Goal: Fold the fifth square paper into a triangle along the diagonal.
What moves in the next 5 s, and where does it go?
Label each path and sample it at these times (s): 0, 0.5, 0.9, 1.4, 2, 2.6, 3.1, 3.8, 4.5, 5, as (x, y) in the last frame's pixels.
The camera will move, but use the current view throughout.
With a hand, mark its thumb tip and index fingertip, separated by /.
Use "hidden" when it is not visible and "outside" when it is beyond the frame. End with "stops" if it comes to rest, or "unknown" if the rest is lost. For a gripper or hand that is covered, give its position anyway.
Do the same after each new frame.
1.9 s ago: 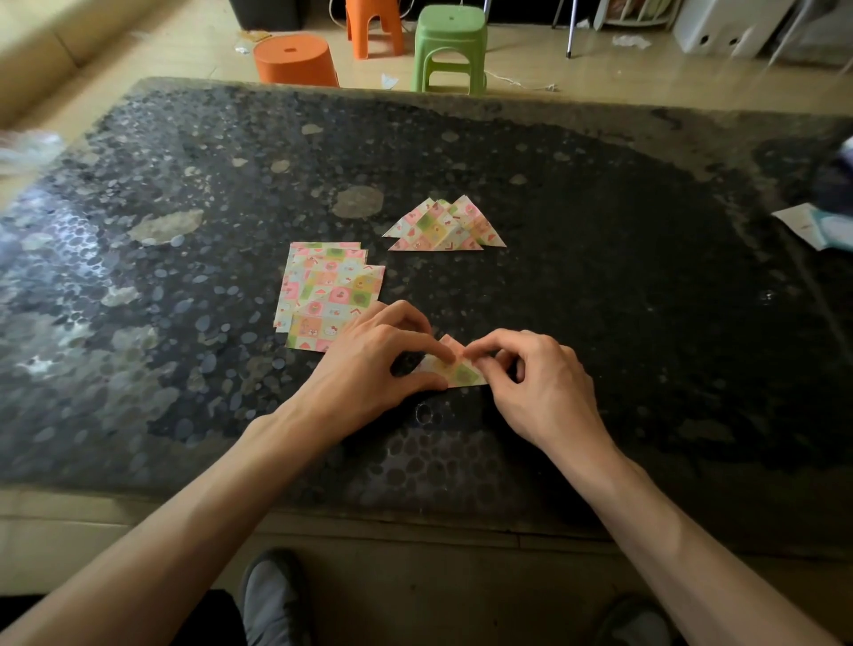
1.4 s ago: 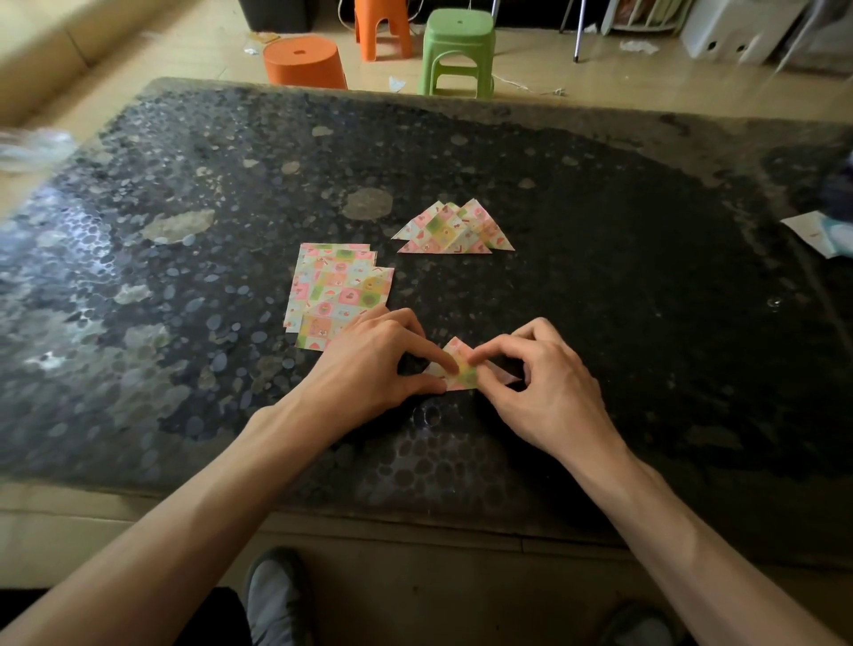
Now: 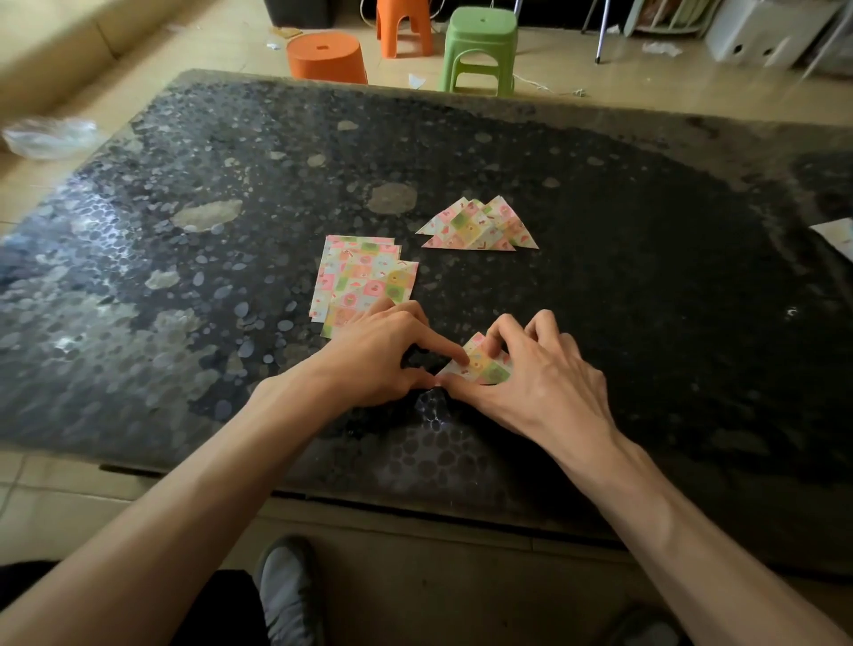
left hand: (441, 379)/(474, 353) (438, 380)/(474, 356) (447, 378)/(477, 352) (463, 378)/(477, 352) (466, 379)/(474, 351) (487, 376)/(470, 352) (497, 377)/(474, 352) (491, 375)/(503, 356) (488, 374)/(463, 365) (488, 376)/(493, 359)
right hand: (437, 379)/(494, 357) (436, 381)/(491, 349) (437, 377)/(489, 352) (442, 374)/(493, 355) (468, 377)/(496, 353) (479, 375)/(497, 351) (489, 362)/(498, 346) (535, 379)/(514, 337) (510, 366)/(515, 347) (501, 367)/(501, 353)

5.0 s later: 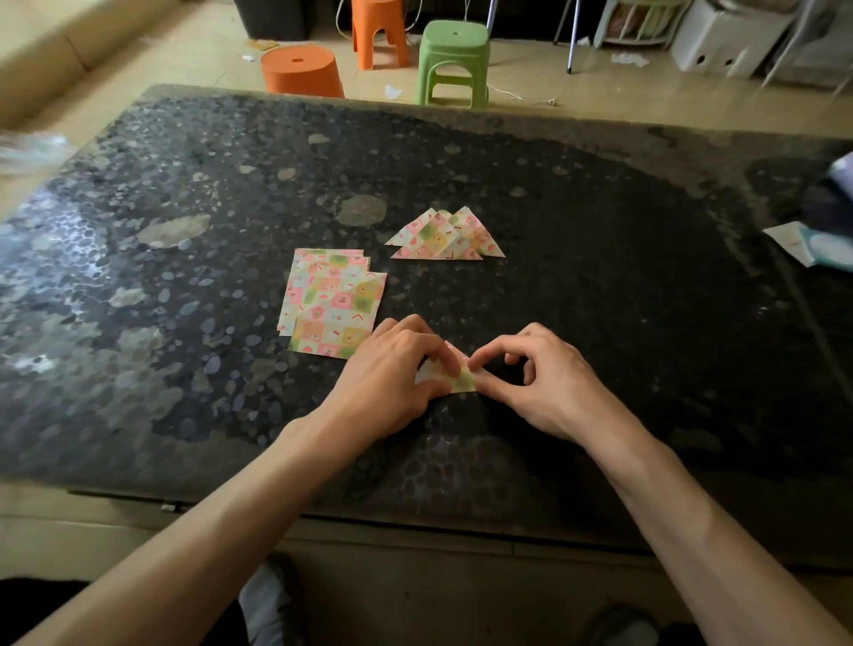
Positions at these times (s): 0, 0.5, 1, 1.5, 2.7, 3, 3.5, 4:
pink and green patterned origami paper: (453, 373) (452, 373) (453, 374) (454, 373) (462, 318) (477, 304) (477, 299) (442, 304)
left hand: (454, 383)/(459, 367) (468, 376)/(471, 364) (467, 376)/(470, 365) (450, 388)/(468, 367) (455, 334)/(458, 342) (447, 331)/(450, 343) (447, 328)/(449, 341) (411, 320)/(415, 334)
right hand: (467, 375)/(467, 361) (460, 371)/(469, 359) (488, 380)/(476, 357) (508, 371)/(486, 349) (462, 342)/(461, 340) (477, 323)/(478, 325) (499, 312)/(499, 313) (490, 316)/(490, 311)

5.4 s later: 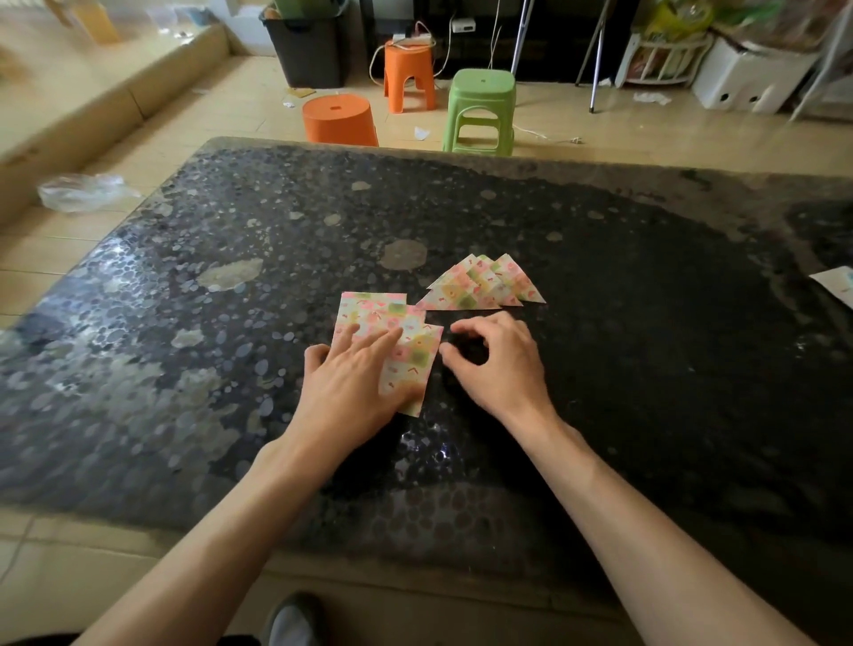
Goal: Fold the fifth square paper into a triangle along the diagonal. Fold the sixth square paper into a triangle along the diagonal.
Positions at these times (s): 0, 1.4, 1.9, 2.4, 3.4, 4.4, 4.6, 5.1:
pink and green patterned origami paper: (399, 365) (518, 413) (506, 399) (525, 397) (495, 420) (496, 411) stops
left hand: (425, 374)/(401, 314) (497, 409)/(486, 350) (470, 383)/(460, 342) (480, 369)/(482, 366) (523, 467)/(508, 443) (492, 412)/(479, 397) (488, 418)/(491, 402) (486, 418)/(487, 400)
right hand: (441, 345)/(453, 330) (536, 384)/(552, 352) (538, 425)/(521, 385) (542, 388)/(565, 345) (531, 446)/(522, 437) (522, 404)/(540, 406) stops

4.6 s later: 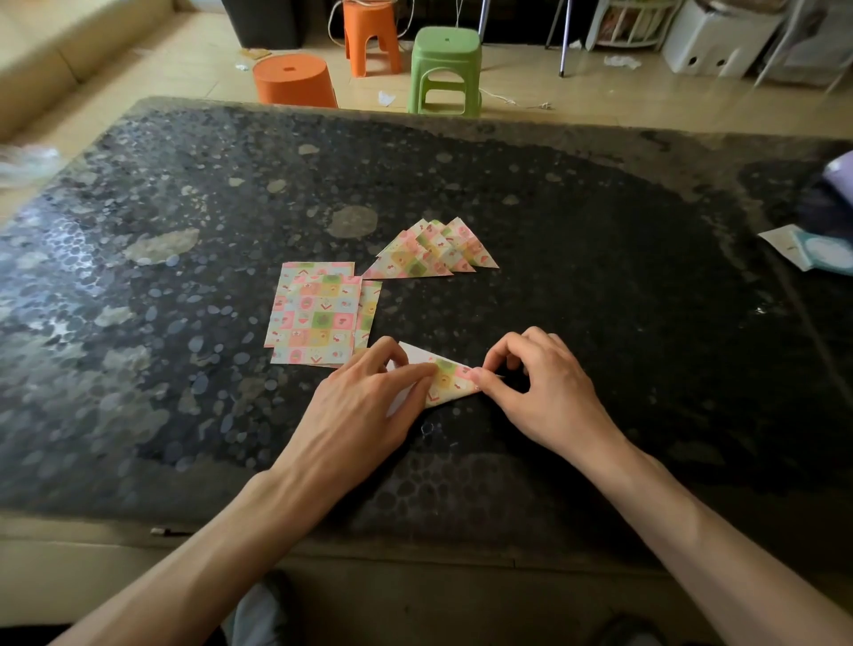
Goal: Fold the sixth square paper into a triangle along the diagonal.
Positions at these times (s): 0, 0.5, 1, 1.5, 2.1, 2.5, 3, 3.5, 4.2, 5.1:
left hand: (431, 384)/(437, 369) (429, 385)/(433, 367) (430, 384)/(437, 364) (431, 385)/(438, 363) (430, 386)/(437, 362) (431, 388)/(438, 362) (430, 392)/(437, 368) (428, 392)/(435, 368) (420, 407)/(439, 360) (416, 409)/(439, 356)
right hand: (467, 371)/(488, 371) (472, 367)/(487, 368) (473, 367)/(486, 367) (469, 371)/(475, 365) (471, 378)/(474, 366) (474, 378)/(463, 368) (452, 383)/(472, 376) (440, 394)/(474, 377) (430, 399)/(474, 377) (412, 410)/(472, 382)

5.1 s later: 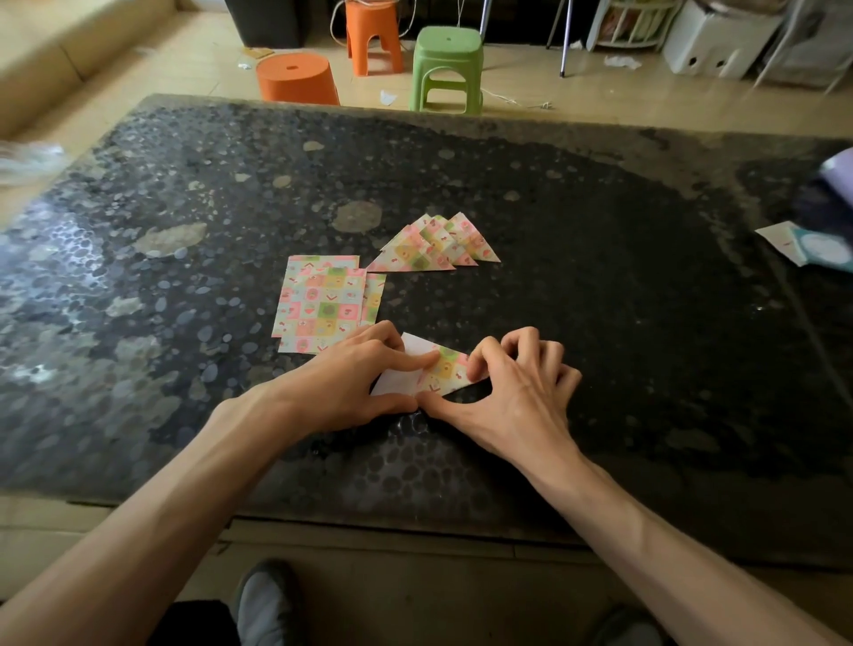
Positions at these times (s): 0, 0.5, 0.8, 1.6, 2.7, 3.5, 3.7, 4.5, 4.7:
left hand: (420, 397)/(443, 347) (416, 398)/(443, 347) (422, 399)/(441, 350) (455, 385)/(437, 352) (453, 382)/(449, 350) (430, 394)/(444, 350) (431, 394)/(445, 350) (422, 396)/(446, 351) (412, 399)/(433, 351)
right hand: (416, 397)/(475, 371) (433, 384)/(475, 369) (439, 383)/(478, 363) (450, 377)/(477, 364) (526, 367)/(498, 338) (459, 371)/(475, 361) (423, 387)/(476, 365) (510, 365)/(494, 342) (509, 362)/(489, 344)

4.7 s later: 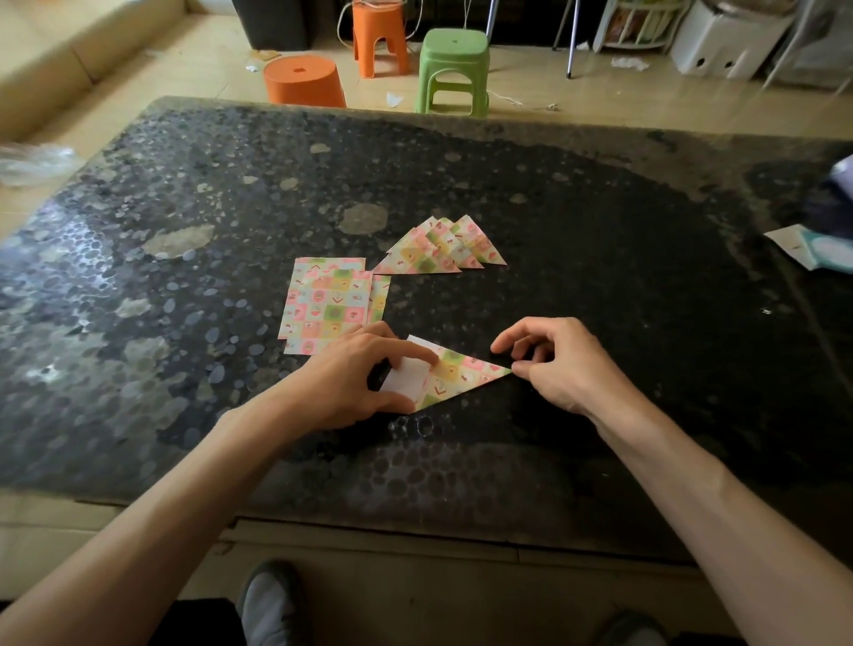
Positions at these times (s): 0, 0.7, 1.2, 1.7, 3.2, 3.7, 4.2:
pink and green patterned origami paper: (435, 374) (433, 374) (455, 367) (458, 368) (457, 377) stops
left hand: (418, 402)/(439, 354) (416, 403)/(434, 342) (431, 435)/(468, 374) (457, 407)/(470, 399) (472, 401)/(452, 403) (471, 400)/(449, 400) (472, 400)/(444, 398)
right hand: (514, 366)/(495, 347) (479, 367)/(479, 341) (519, 340)/(512, 317) (496, 370)/(477, 353) (484, 424)/(477, 396) (478, 405)/(475, 396) (471, 407)/(472, 398)

